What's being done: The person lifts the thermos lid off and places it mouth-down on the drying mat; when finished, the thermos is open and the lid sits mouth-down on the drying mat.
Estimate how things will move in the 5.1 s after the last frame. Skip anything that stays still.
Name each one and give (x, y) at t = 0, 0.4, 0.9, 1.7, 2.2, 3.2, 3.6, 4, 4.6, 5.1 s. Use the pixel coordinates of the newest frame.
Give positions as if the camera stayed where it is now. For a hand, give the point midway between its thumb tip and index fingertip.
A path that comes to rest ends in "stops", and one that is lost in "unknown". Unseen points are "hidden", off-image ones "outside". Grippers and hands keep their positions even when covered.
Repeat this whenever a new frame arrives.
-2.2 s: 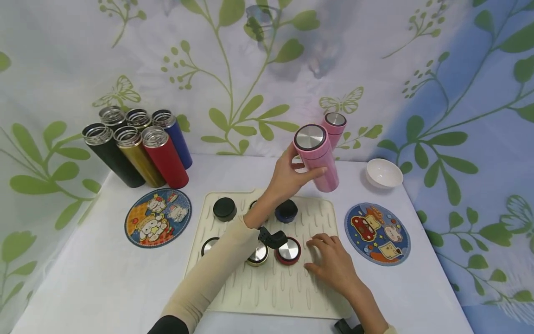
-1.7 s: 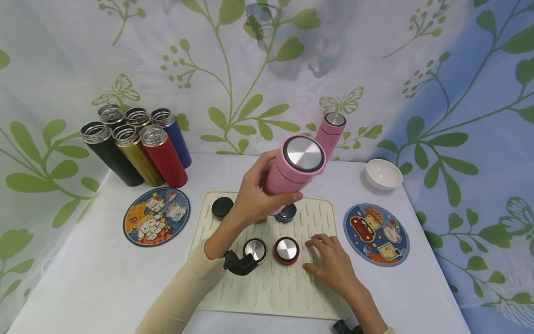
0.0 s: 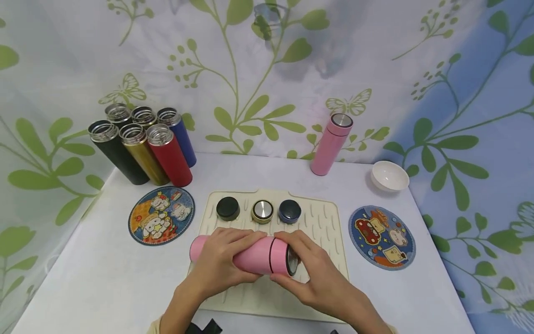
pink thermos body: (232, 252) (229, 246) (231, 240) (234, 241) (235, 239) (224, 233) (226, 223) (220, 222) (218, 221) (213, 209)
pink lid with steel top: (284, 257) (284, 249) (288, 242) (291, 245) (291, 242) (313, 233) (318, 223) (320, 219) stops
left hand: (266, 256) (265, 249) (270, 245) (273, 242) (272, 241) (248, 231) (237, 224) (230, 224) (228, 222) (223, 210)
right hand: (274, 257) (277, 248) (284, 244) (285, 245) (288, 233) (310, 234) (318, 224) (321, 218) (322, 215) (333, 232)

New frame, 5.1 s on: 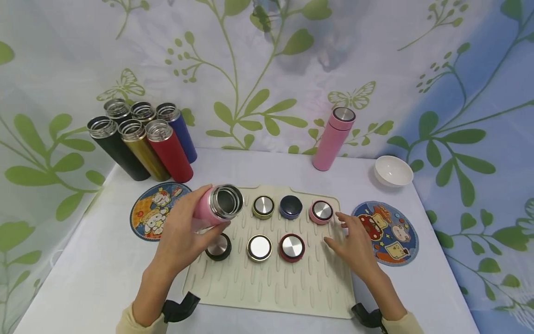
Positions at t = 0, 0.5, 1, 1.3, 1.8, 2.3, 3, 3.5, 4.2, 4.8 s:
pink thermos body: (213, 206) (205, 180) (202, 149) (202, 142) (205, 137) (202, 136) stops
left hand: (222, 207) (215, 176) (203, 140) (202, 131) (206, 127) (200, 123) (196, 126) (198, 135) (246, 149) (284, 149)
right hand: (334, 228) (327, 260) stops

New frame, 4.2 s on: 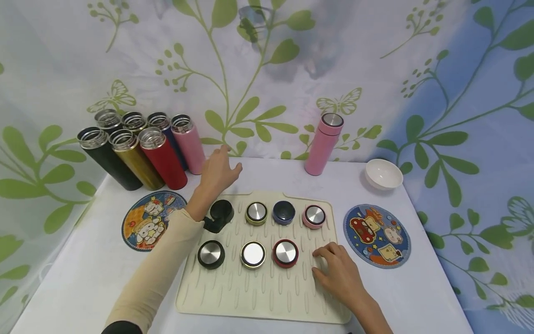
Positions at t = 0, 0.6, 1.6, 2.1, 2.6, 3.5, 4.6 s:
pink thermos body: (321, 150) (321, 150) (321, 150) (322, 151) (323, 155) (312, 158) (264, 187)
pink lid with steel top: (331, 123) (331, 123) (331, 123) (331, 123) (332, 131) (320, 141) (289, 173)
left hand: (238, 155) (275, 155) (322, 143) (326, 140) (328, 146) (323, 153) (282, 187)
right hand: (317, 265) (318, 265) (319, 264) (319, 264) (318, 264) (318, 264) (321, 248)

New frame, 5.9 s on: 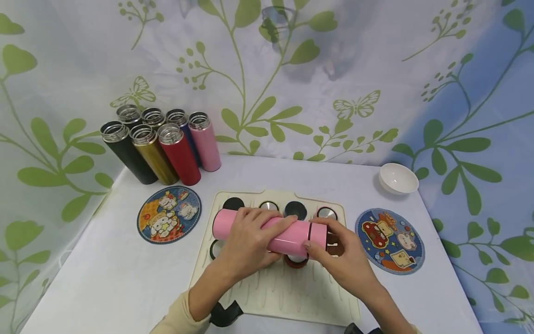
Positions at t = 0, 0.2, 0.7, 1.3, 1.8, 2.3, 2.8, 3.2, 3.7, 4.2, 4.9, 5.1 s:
pink thermos body: (261, 232) (258, 230) (259, 229) (250, 236) (251, 233) (251, 236) (250, 235) (251, 237) (248, 236) (246, 219) (208, 194) (203, 189)
pink lid with steel top: (317, 239) (316, 240) (317, 243) (304, 243) (307, 243) (304, 238) (305, 235) (306, 239) (304, 237) (324, 234) (330, 253) (329, 255)
left hand: (294, 235) (290, 234) (289, 235) (281, 241) (283, 237) (281, 238) (281, 236) (282, 238) (278, 237) (254, 221) (217, 195) (211, 188)
right hand: (311, 234) (309, 236) (309, 239) (297, 242) (303, 238) (299, 235) (301, 238) (300, 230) (300, 242) (321, 236) (327, 252) (326, 254)

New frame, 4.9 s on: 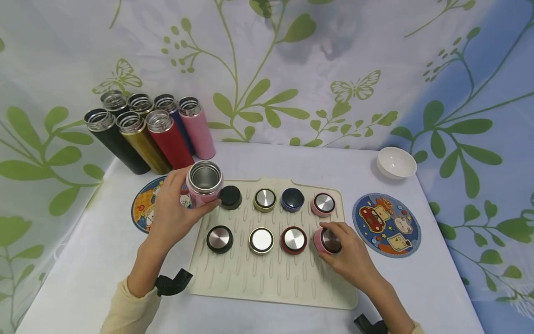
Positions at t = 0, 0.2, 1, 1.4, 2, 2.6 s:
pink thermos body: (201, 186) (196, 182) (190, 167) (194, 157) (201, 150) (201, 148)
left hand: (211, 187) (204, 180) (194, 164) (198, 151) (202, 143) (198, 140)
right hand: (324, 241) (323, 243) (339, 247) (344, 250) stops

